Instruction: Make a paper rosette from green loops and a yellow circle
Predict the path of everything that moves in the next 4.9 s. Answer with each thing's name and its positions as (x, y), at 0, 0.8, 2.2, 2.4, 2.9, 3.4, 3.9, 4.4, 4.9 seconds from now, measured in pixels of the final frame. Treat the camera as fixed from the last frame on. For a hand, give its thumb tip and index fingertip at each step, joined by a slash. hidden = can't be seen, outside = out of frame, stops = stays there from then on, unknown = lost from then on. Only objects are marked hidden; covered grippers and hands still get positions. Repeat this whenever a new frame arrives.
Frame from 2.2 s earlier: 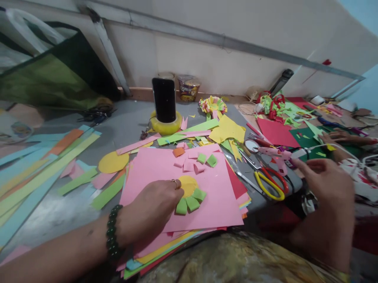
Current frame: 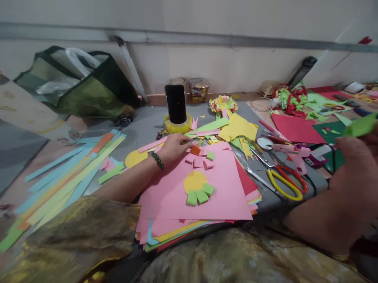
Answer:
green paper loop: (360, 126) (208, 181) stops
left hand: (193, 143)/(193, 143) (191, 182)/(198, 188) (192, 184)/(197, 190) (192, 184)/(195, 190) (192, 184)/(193, 193) (189, 184)/(191, 194) stops
right hand: (317, 132)/(326, 120) (211, 183)/(204, 178) (214, 182)/(202, 184) (213, 184)/(204, 187) (213, 182)/(205, 187) (212, 179)/(206, 183) (210, 183)/(205, 187) (209, 185)/(205, 187) (216, 175)/(206, 180)

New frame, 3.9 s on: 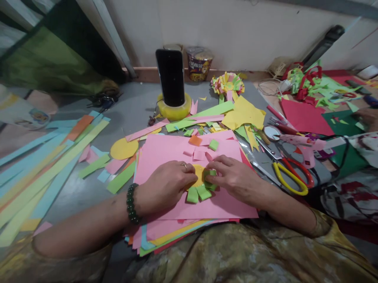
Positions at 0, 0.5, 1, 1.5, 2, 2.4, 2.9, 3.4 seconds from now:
right hand: (211, 178)/(206, 180) (211, 179)/(205, 180) (220, 170)/(208, 175) (211, 177)/(205, 180) (219, 176)/(208, 177) (217, 176)/(209, 180) (214, 178)/(207, 183) (219, 174)/(210, 175)

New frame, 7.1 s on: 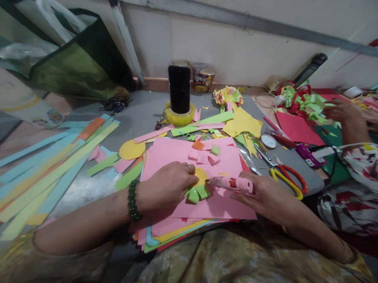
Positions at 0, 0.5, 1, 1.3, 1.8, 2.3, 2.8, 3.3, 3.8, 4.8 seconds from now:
pink hot glue gun: hidden hidden (304, 145) (292, 151) (297, 152) stops
green paper loop: (216, 150) (216, 150) (216, 150) (216, 150) (216, 150) (218, 148) (210, 181) stops

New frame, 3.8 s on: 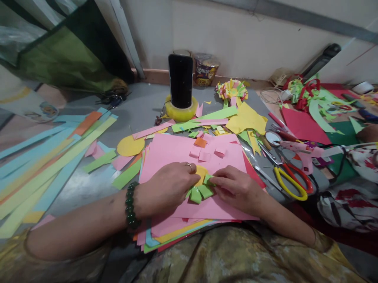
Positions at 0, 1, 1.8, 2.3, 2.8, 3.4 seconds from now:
right hand: (216, 184)/(208, 184) (212, 188)/(207, 186) (215, 187)/(208, 184) (211, 187)/(207, 185) (211, 184)/(207, 182) (304, 156)/(297, 172)

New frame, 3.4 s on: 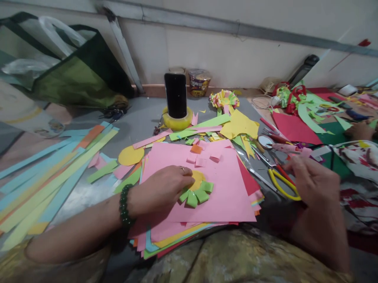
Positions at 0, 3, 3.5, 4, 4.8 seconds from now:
pink hot glue gun: (294, 150) hidden hidden (301, 144) (298, 152)

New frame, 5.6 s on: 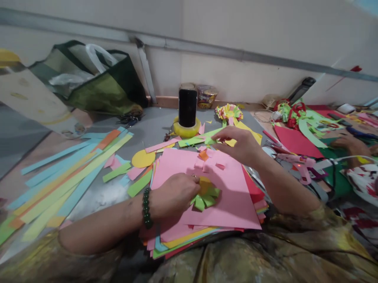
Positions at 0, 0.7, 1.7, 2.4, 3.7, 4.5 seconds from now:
yellow paper circle with green loops: (204, 190) (203, 191) (203, 191) (203, 191) (200, 187) (194, 184)
green paper loop: (209, 200) (208, 201) (208, 201) (207, 201) (204, 194) (200, 191)
green paper loop: (214, 192) (214, 193) (214, 193) (213, 194) (211, 188) (206, 185)
green paper loop: (210, 141) (212, 183) (211, 182) (211, 184) (210, 182) (205, 178)
left hand: (189, 195)/(193, 200) (186, 195)/(191, 203) (186, 196)/(191, 202) (189, 195)/(190, 202) (197, 188)/(198, 180) (205, 175)/(200, 170)
right hand: (211, 146)/(209, 144) (214, 185)/(209, 189) (218, 186)/(209, 187) (216, 181)/(208, 187) (225, 166)/(217, 166) (221, 166)/(212, 167)

